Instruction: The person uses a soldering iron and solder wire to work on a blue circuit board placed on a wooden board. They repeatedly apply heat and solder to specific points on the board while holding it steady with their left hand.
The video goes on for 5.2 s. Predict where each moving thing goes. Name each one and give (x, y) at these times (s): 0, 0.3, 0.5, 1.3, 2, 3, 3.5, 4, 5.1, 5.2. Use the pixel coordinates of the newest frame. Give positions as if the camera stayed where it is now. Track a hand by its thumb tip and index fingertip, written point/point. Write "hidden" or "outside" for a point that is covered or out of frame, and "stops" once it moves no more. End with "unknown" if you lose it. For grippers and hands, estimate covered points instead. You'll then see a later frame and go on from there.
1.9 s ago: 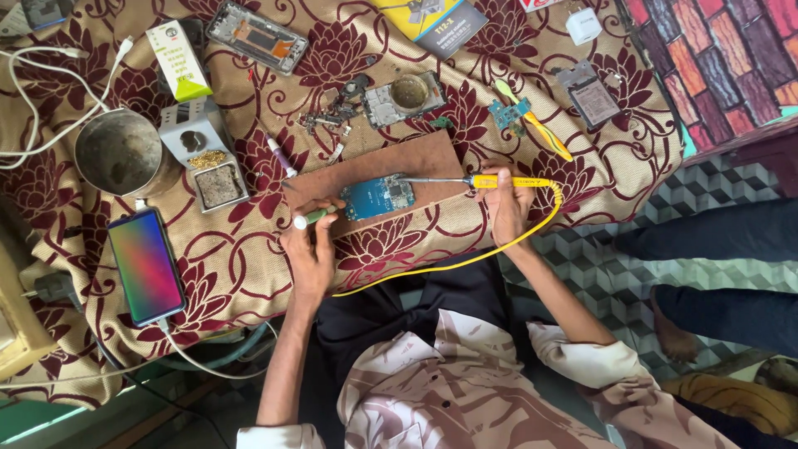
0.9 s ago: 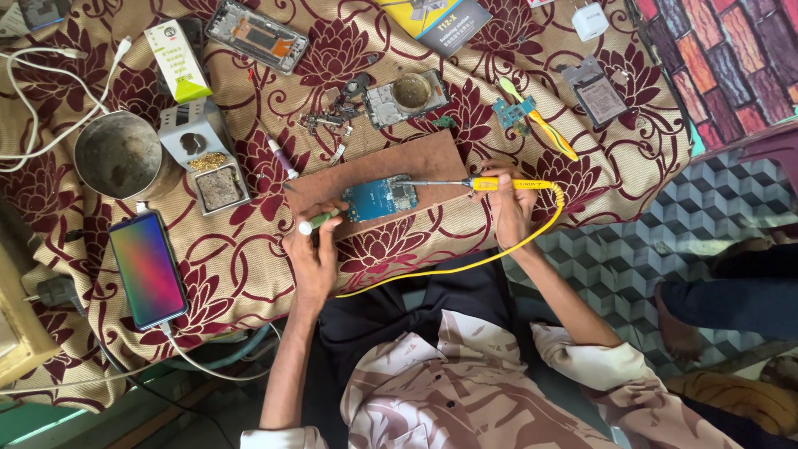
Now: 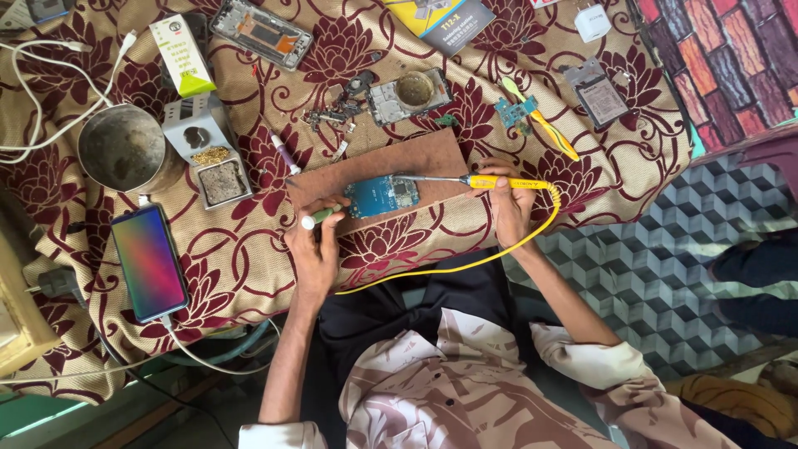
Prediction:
right hand: (502, 178)/(481, 172) (504, 177)/(482, 173) (501, 179)/(480, 175) (501, 178)/(481, 175) (503, 177)/(484, 173) (506, 176)/(483, 175) (502, 175)/(483, 174) (512, 175)/(490, 178) stops

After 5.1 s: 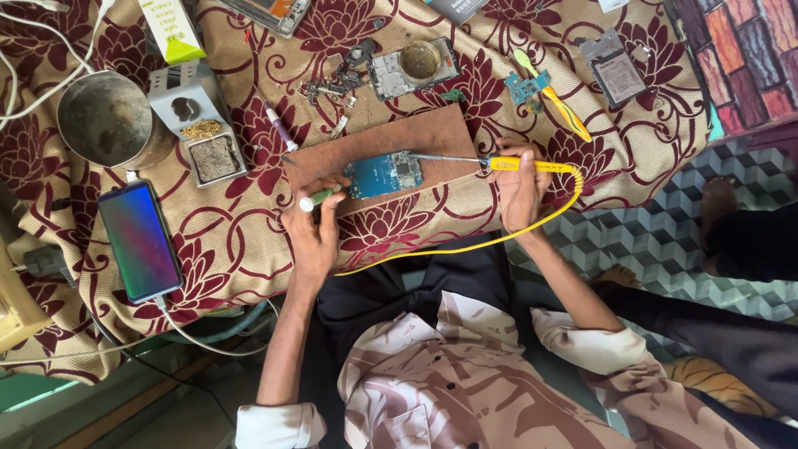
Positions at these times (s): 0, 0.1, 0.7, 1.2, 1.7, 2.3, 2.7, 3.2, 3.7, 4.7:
yellow soldering iron: (504, 163) (502, 165) (504, 166) (508, 167) (511, 168) (512, 169) (511, 169) (523, 166) stops
right hand: (530, 154)/(503, 155) (527, 155)/(504, 156) (528, 157)/(506, 158) (534, 155)/(513, 158) (537, 155)/(516, 158) (536, 157)/(515, 160) (536, 156)/(515, 161) (551, 148)/(529, 157) (545, 151)/(523, 158) (547, 151)/(522, 159)

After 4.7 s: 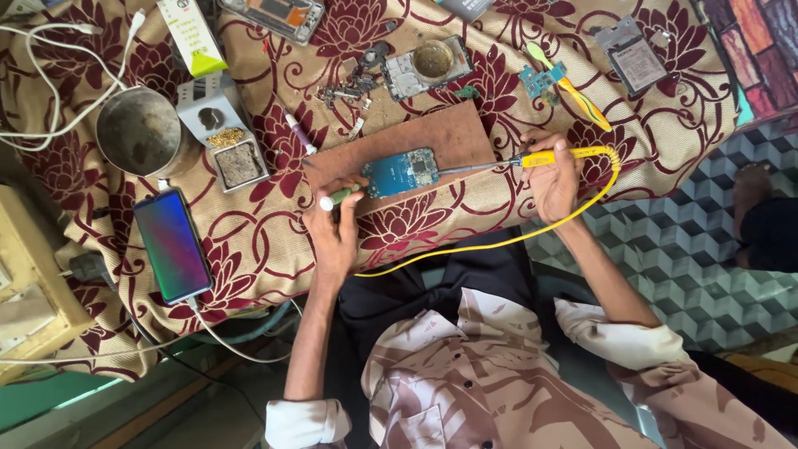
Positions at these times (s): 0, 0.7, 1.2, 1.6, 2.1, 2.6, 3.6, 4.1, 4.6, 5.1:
right hand: (565, 143)/(539, 152) (561, 144)/(538, 151) (560, 144)/(535, 152) (566, 142)/(539, 150) (560, 143)/(535, 149) (550, 148)/(527, 154) stops

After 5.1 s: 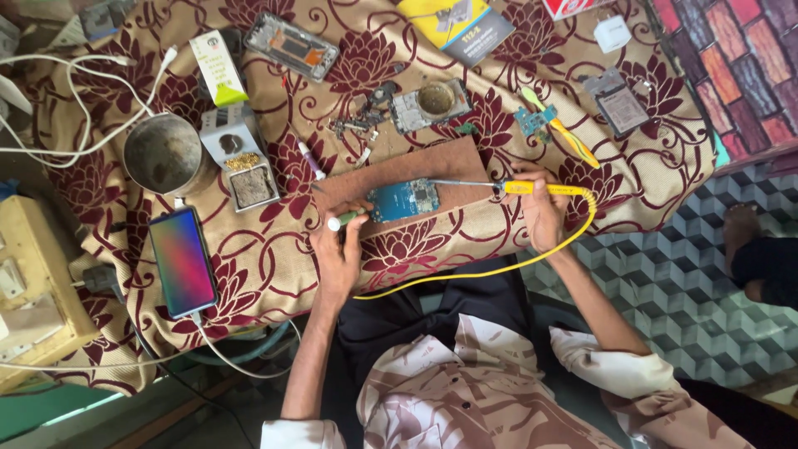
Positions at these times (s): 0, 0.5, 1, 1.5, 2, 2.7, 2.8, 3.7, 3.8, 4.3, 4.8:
right hand: (543, 180)/(520, 178) (536, 182)/(515, 178) (529, 186)/(509, 180) (525, 190)/(505, 185) (522, 193)/(501, 185) (528, 188)/(506, 185) (529, 186)/(506, 185) (543, 181)/(517, 180) (543, 180)/(519, 179) (542, 184)/(517, 185) (544, 184)/(519, 186)

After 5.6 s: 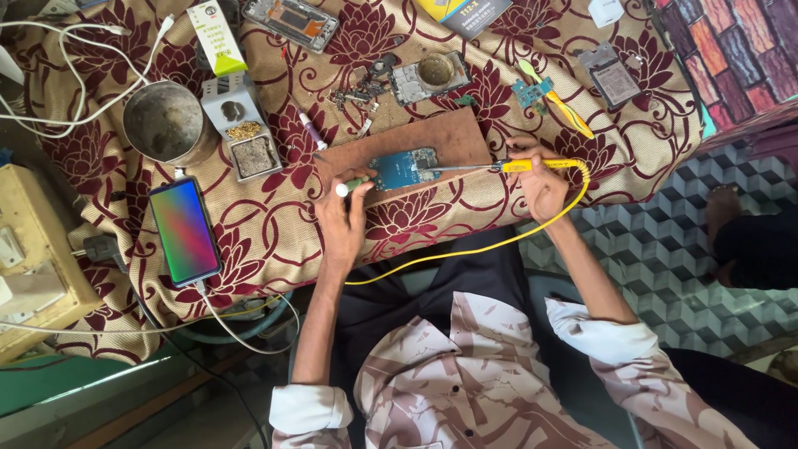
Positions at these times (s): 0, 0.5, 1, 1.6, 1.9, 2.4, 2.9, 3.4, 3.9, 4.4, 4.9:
yellow soldering iron: (516, 166) (522, 162) (523, 161) (533, 140) (522, 153) (525, 156) (514, 160) stops
right hand: (538, 149)/(512, 152) (547, 147)/(520, 148) (553, 147)/(522, 145) (564, 131)/(537, 132) (544, 139)/(523, 143) (544, 140)/(523, 145) (528, 149)/(514, 150) (531, 153)/(517, 156) (529, 153)/(514, 155) (535, 151)/(518, 152) (529, 154)/(514, 156)

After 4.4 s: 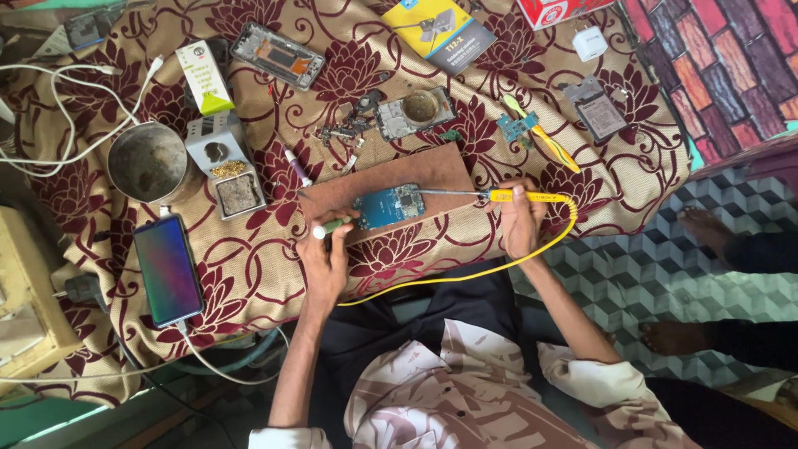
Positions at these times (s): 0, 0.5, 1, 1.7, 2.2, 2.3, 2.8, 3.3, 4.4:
yellow soldering iron: (501, 195) (498, 197) (496, 202) (487, 210) (500, 187) (499, 188) (491, 147) (459, 124) (513, 186)
right hand: (520, 188)/(502, 189) (513, 191)/(499, 192) (506, 194)/(499, 198) (495, 206)/(496, 200) (522, 179)/(507, 192) (519, 179)/(505, 193) (505, 146)/(499, 143) (461, 128)/(459, 126) (538, 179)/(510, 179)

